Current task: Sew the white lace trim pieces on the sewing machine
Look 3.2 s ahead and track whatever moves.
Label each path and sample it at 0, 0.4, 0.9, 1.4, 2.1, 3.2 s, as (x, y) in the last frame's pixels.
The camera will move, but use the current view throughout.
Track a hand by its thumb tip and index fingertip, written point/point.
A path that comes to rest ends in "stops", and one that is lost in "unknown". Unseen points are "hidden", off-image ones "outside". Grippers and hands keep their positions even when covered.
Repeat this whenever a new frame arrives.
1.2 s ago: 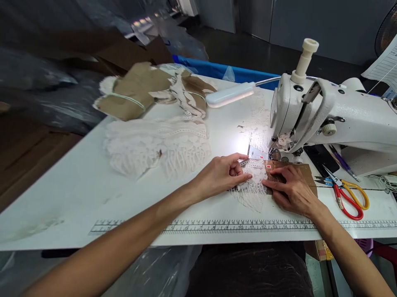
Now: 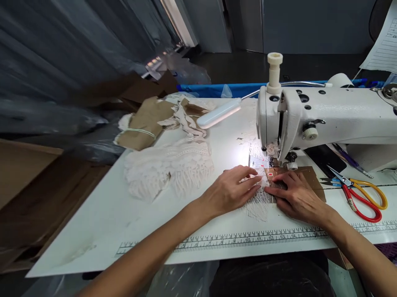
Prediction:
white fringed lace piece: (258, 193) (261, 194) (260, 181) (261, 180) stops
left hand: (256, 182)/(258, 179) (262, 185)/(265, 179) (264, 175)/(266, 171) (264, 176)/(267, 169) (264, 176)/(266, 168) (263, 178)/(268, 171)
right hand: (277, 196)/(264, 190) (276, 196)/(263, 190) (277, 186)/(265, 180) (278, 185)/(265, 178) (279, 185)/(266, 178) (277, 181)/(265, 173)

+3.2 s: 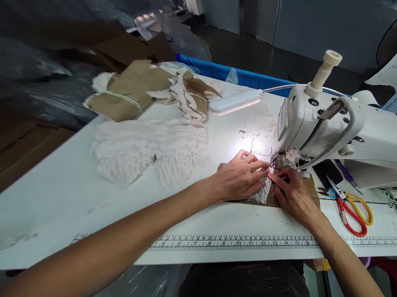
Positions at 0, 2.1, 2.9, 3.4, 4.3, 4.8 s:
white fringed lace piece: (262, 180) (262, 171) (261, 172) (261, 166) (260, 164) (260, 162)
left hand: (264, 180)/(269, 173) (267, 186)/(264, 186) (266, 195)/(266, 193) (264, 194)/(265, 189) (264, 189)/(268, 176) (263, 187)/(267, 169)

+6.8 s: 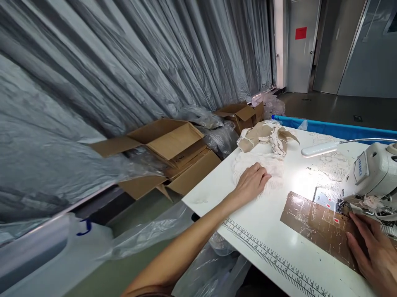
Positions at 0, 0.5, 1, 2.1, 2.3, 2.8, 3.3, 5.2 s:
white fringed lace piece: (268, 175) (319, 220) (347, 285) (324, 232) (318, 226) (315, 224) (312, 225) (317, 232)
left hand: (268, 175)/(265, 180) (320, 229)/(314, 230) (335, 273)/(356, 280) (331, 233)/(324, 206) (318, 217)/(317, 199) (317, 211)/(314, 195) (312, 212)/(311, 195) unknown
right hand: (351, 230)/(346, 211) (338, 260)/(327, 225) (366, 265)/(366, 282) (331, 217)/(324, 210) (346, 218)/(339, 213) (340, 227)/(329, 212) (337, 226)/(328, 209) (342, 247)/(326, 233)

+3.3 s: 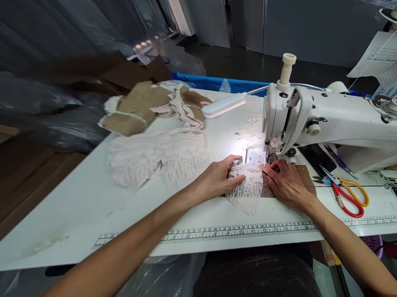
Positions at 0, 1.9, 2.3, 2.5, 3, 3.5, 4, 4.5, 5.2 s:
white fringed lace piece: (247, 186) (251, 190) (253, 187) (256, 177) (255, 178) (256, 176) (256, 174) stops
right hand: (267, 177)/(259, 166) (271, 190)/(259, 186) (272, 188)/(260, 183) (273, 182)/(261, 177) (272, 183)/(259, 175) (274, 181)/(261, 173) (274, 179)/(262, 173) (274, 178)/(263, 173) (272, 176)/(262, 169)

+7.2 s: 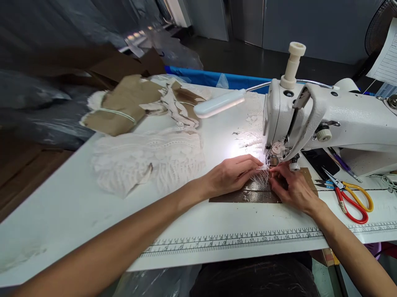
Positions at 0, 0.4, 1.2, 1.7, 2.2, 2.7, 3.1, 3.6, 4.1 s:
white fringed lace piece: (256, 167) (255, 163) (256, 165) (257, 165) (254, 162) (254, 161) (254, 161) (253, 159) (253, 157)
left hand: (258, 171)/(261, 172) (259, 176)/(263, 177) (258, 180)/(256, 185) (259, 182)/(255, 187) (256, 189)/(259, 186) (257, 189)/(264, 177) (257, 188)/(264, 173) (260, 185)/(264, 167) (260, 185)/(264, 164)
right hand: (271, 180)/(265, 174) (271, 192)/(259, 187) (274, 179)/(266, 168) (275, 180)/(263, 171) (275, 180)/(261, 172) (274, 179)/(262, 169) (274, 179)/(263, 169) unknown

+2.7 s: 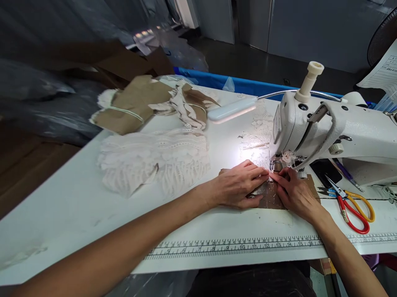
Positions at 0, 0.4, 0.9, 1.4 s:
left hand: (262, 194)/(268, 182) (262, 193)/(268, 178) (264, 190)/(268, 172) (264, 191)/(268, 169)

